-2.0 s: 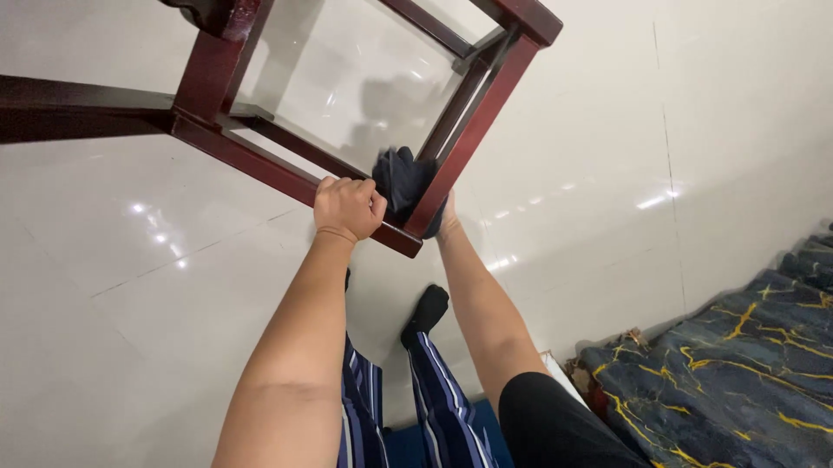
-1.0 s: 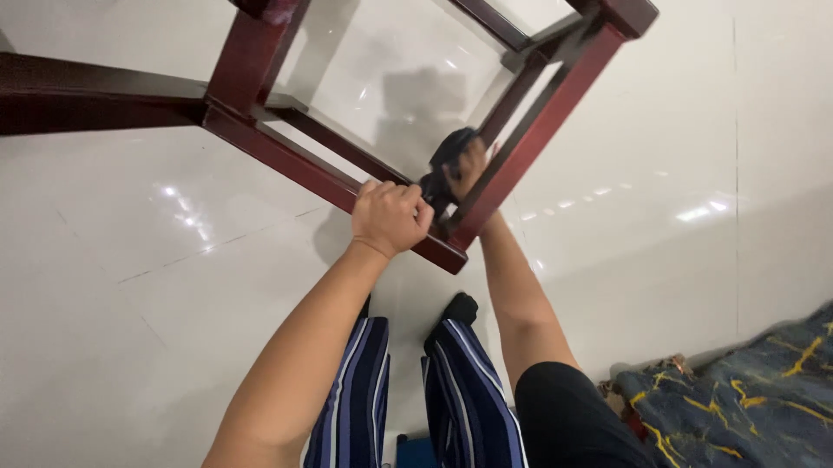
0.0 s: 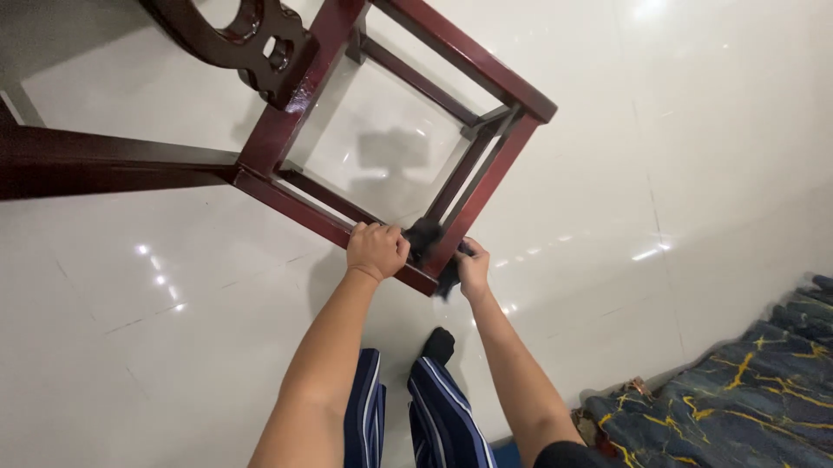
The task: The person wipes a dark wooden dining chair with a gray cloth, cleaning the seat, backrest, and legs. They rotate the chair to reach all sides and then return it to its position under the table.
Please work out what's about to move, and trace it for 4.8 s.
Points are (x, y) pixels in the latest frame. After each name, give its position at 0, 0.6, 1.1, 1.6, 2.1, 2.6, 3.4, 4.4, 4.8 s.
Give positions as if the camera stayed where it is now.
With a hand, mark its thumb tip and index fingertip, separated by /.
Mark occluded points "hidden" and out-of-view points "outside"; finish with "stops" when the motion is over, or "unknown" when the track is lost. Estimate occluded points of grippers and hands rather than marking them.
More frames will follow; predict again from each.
dark wooden dining chair: (286, 117) outside stops
dark gray cloth: (436, 254) (505, 327) outside hidden hidden hidden hidden outside outside
left hand: (400, 238)/(393, 243) (304, 331)/(298, 279) outside outside unknown
right hand: (450, 250)/(449, 241) (523, 335)/(534, 314) outside unknown

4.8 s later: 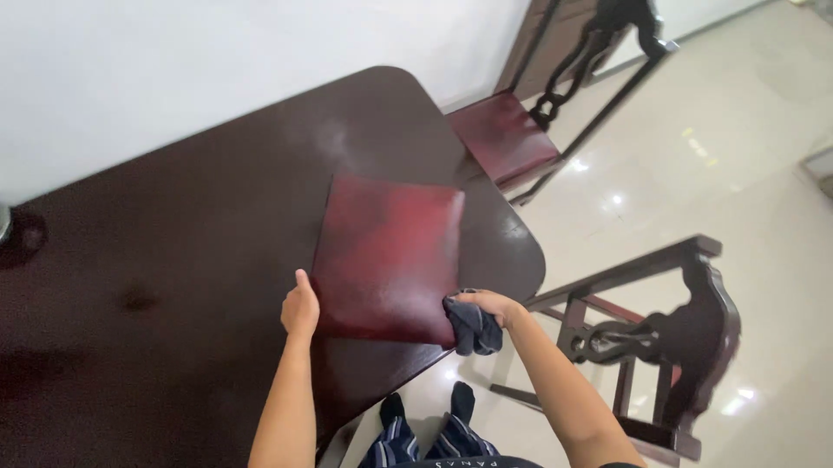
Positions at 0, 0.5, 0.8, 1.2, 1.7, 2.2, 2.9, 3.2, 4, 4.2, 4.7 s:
red leather seat cushion: (388, 260) (457, 237) (580, 293) outside outside outside (761, 405) (712, 399) (624, 368) (625, 372) (617, 368)
dark gray cloth: (474, 325) (570, 366) outside outside outside outside outside (814, 384) (687, 332) (684, 332) (709, 347)
left hand: (302, 270)/(316, 294) (333, 263)/(335, 273) (415, 331)/(413, 321) outside/(701, 446) outside (807, 392)/(773, 397) outside (699, 464)/outside (644, 433)/(638, 436) (644, 427)/(644, 439) (674, 427)/(639, 434)
right hand: (455, 297)/(449, 302) (567, 330)/(552, 323) (739, 438)/(716, 421) outside outside outside outside/(832, 399) (779, 370)/(774, 378) (669, 330)/(665, 330) (666, 328)/(661, 329) (690, 358)/(679, 334)

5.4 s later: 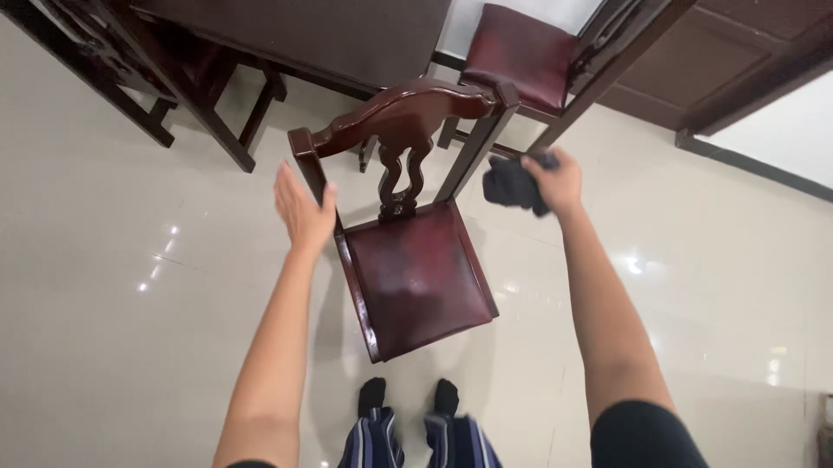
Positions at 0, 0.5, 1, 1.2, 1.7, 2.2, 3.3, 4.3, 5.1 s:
dark wooden dining chair: (398, 205) (400, 194) (466, 179) (502, 178) (574, 186) (571, 191) (562, 205) (564, 174) (570, 175)
red leather seat cushion: (416, 279) (426, 264) (474, 240) (492, 227) (525, 212) (517, 217) (501, 237) (492, 165) (490, 167)
dark gray cloth: (517, 183) (505, 148) (602, 179) (641, 195) (686, 229) (685, 232) (680, 235) (609, 200) (608, 273)
left hand: (335, 188)/(283, 164) (302, 121)/(306, 132) (401, 76)/(399, 87) (470, 55)/(466, 68) (614, 53)/(602, 64) (551, 111)/(548, 111) (422, 222)/(432, 229) (462, 115)/(446, 122) (514, 190)/(522, 190)
right hand: (523, 165)/(537, 159) (491, 125)/(504, 79) (593, 146)/(620, 113) (639, 162)/(673, 137) (714, 199)/(762, 195) (702, 202)/(760, 206) (698, 208)/(756, 213) (655, 179)/(691, 205) (679, 268)/(671, 276)

